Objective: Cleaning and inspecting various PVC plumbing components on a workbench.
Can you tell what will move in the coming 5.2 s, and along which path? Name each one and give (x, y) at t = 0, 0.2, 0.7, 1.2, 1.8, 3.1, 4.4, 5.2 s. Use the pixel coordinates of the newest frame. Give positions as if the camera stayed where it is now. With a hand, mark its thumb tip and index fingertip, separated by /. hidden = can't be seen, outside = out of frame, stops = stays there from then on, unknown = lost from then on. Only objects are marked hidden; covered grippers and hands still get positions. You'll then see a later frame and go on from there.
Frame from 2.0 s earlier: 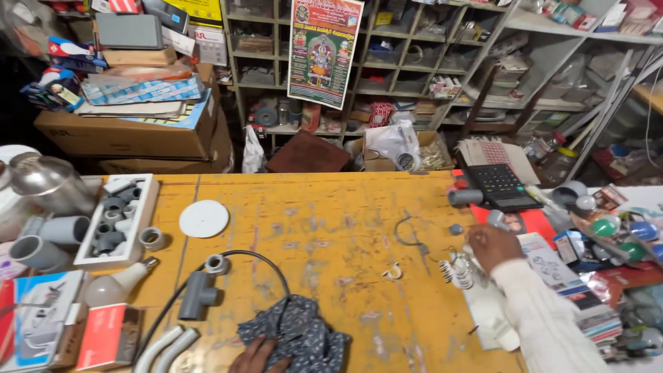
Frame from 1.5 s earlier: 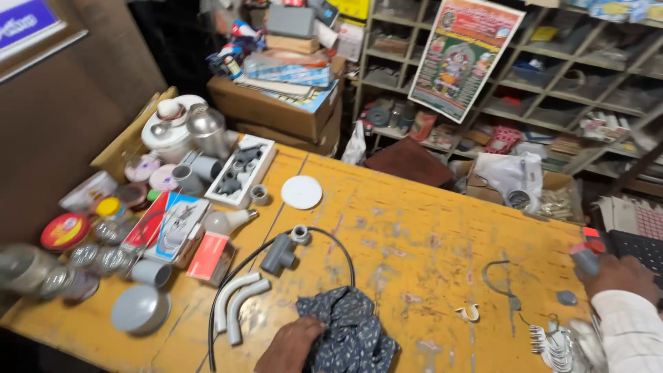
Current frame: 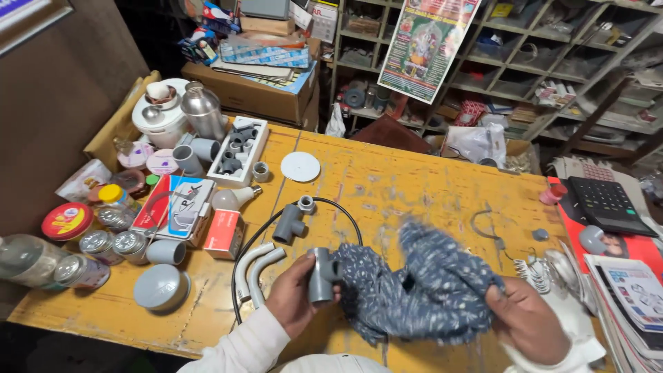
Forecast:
dark blue patterned cloth: (425, 292) (363, 291) (380, 282) (400, 287) (418, 303) (368, 267) (430, 296) (409, 339)
grey PVC tee fitting: (323, 275) (342, 292) (361, 287) (380, 283) (383, 267) hidden (394, 278) (402, 305)
left hand: (309, 256)/(324, 257) (337, 255)/(356, 260) (374, 281)/(379, 265) (354, 257)/(377, 248) (364, 246)/(364, 239) (363, 265)/(387, 267) (392, 295)/(379, 269) (388, 265)/(397, 300)
right hand: (486, 282)/(462, 277) (377, 317)/(373, 296) (380, 296)/(388, 280) (421, 282)/(417, 274) (427, 308)/(412, 280) (379, 297)/(378, 279) (490, 237)/(450, 232) (416, 323)/(412, 302)

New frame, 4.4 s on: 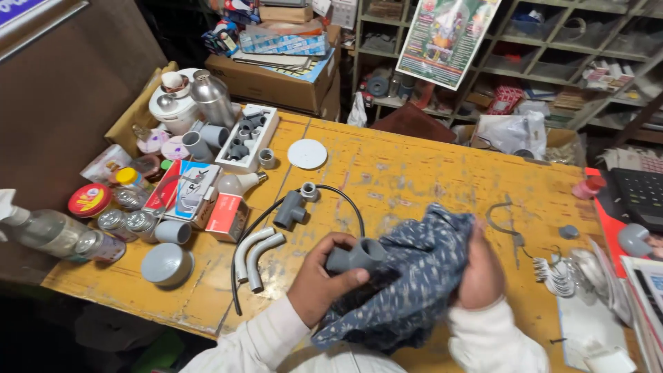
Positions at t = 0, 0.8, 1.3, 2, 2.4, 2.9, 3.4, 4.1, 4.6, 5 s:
dark blue patterned cloth: (409, 280) (379, 322) (376, 316) (422, 296) (380, 247) (365, 318) (380, 291) (359, 298) (365, 291) (368, 294)
grey PVC tee fitting: (355, 257) (350, 283) (369, 264) (350, 264) (343, 221) (376, 255) (348, 248) (318, 256) (114, 151) hidden
left hand: (365, 276)/(357, 249) (358, 245)/(368, 281) (372, 272)/(359, 245) (357, 290)/(354, 249) (326, 214)/(358, 218) (374, 256)/(360, 224) (367, 267)/(358, 239) (318, 251)/(315, 230) (133, 167)/(111, 144) (144, 171)/(127, 156)
right hand: (477, 221)/(436, 215) (390, 306)/(385, 284) (387, 279)/(373, 276) (481, 249)/(436, 249) (347, 284)/(359, 247) (387, 279)/(381, 253) (394, 267)/(385, 258) (376, 275)/(383, 268) (392, 282)/(399, 278) (391, 292)/(394, 289)

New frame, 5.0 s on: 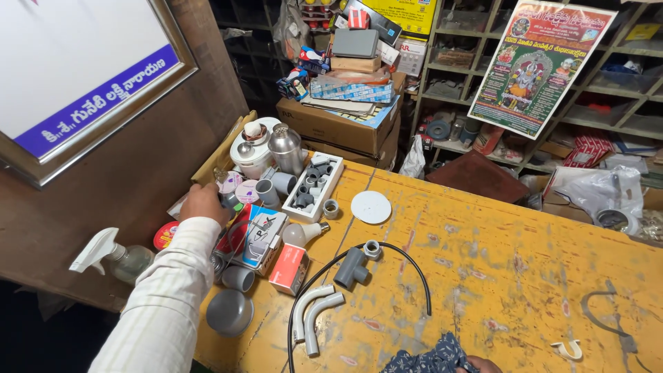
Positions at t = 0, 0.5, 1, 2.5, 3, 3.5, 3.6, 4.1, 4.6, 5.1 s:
dark blue patterned cloth: (427, 358) (427, 363) (427, 365) outside outside outside outside (409, 345) (424, 363) outside
small cream pipe clip: (567, 350) (567, 350) (567, 350) (567, 350) (567, 350) (567, 350) (567, 350) (567, 350) (553, 334) (599, 336)
left hand: (228, 209)/(216, 194) (230, 208)/(214, 198) (229, 212)/(224, 205) outside outside outside/(454, 353) outside/(455, 366) (421, 308)/(431, 317) outside/(436, 361) outside/(437, 361)

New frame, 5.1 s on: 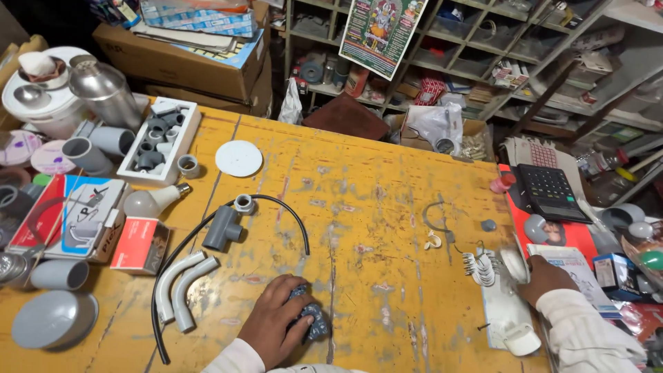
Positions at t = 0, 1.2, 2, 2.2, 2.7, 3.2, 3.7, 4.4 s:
dark blue patterned cloth: (309, 316) (286, 342) (286, 342) (258, 367) stops
printed booklet: (578, 276) (468, 260) (548, 276) (581, 283) hidden hidden hidden hidden
white round part in clear plastic bag: (514, 264) hidden (511, 219) (421, 249) (292, 299) (278, 304) (277, 300) (275, 287)
left hand: (309, 320)/(311, 302) (279, 338)/(286, 315) (285, 331)/(282, 303) (290, 301)/(278, 269) (258, 277)/(284, 267) (276, 296)/(286, 268) (249, 307)/(261, 278) (267, 305)/(267, 283)
right hand: (519, 287)/(532, 264) (506, 266)/(499, 253) (517, 223)/(522, 210) (439, 244)/(434, 227) (324, 336)/(321, 272) (298, 333)/(286, 317) (301, 305)/(296, 282) (296, 271)/(289, 246)

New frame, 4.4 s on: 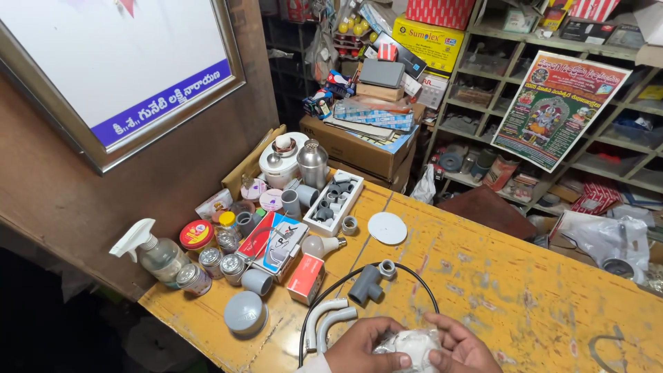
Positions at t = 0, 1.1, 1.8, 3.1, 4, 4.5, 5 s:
white round part in clear plastic bag: (412, 349) (213, 283) (208, 300) hidden hidden hidden (227, 306)
round grey PVC cap: (245, 313) (245, 313) (245, 313) (215, 296) (211, 292) (219, 293) (219, 293)
left hand: (405, 364)/(405, 343) (204, 299)/(203, 285) (193, 302)/(198, 302) (230, 306)/(197, 293) (227, 305)/(203, 293) (251, 321)/(226, 302) outside/(414, 361)
right hand: (430, 343)/(424, 316) (455, 372)/(452, 351) outside outside outside unknown

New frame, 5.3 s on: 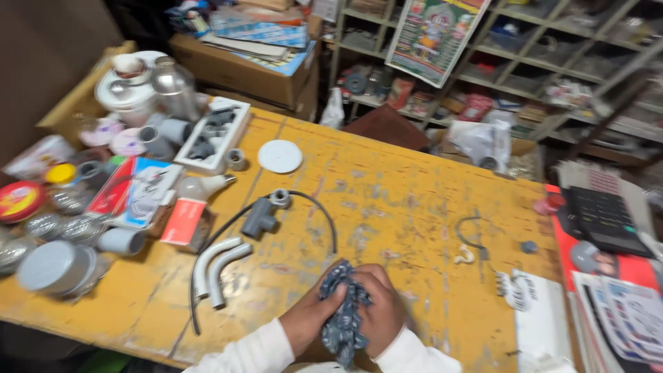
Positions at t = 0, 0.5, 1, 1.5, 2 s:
dark blue patterned cloth: (344, 311) (323, 280) (315, 264) (287, 247) (302, 264)
bunch of white pipe clips: (513, 289) (509, 282) (530, 271) (298, 276) (196, 281)
left hand: (342, 292)/(347, 269) (329, 319)/(332, 273) (332, 307)/(309, 256) (308, 269)/(324, 257) (241, 296)/(223, 254)
right hand: (352, 312)/(351, 275) (494, 290)/(501, 275) (501, 275)/(510, 269) (342, 275)/(338, 267) (327, 315)/(317, 276)

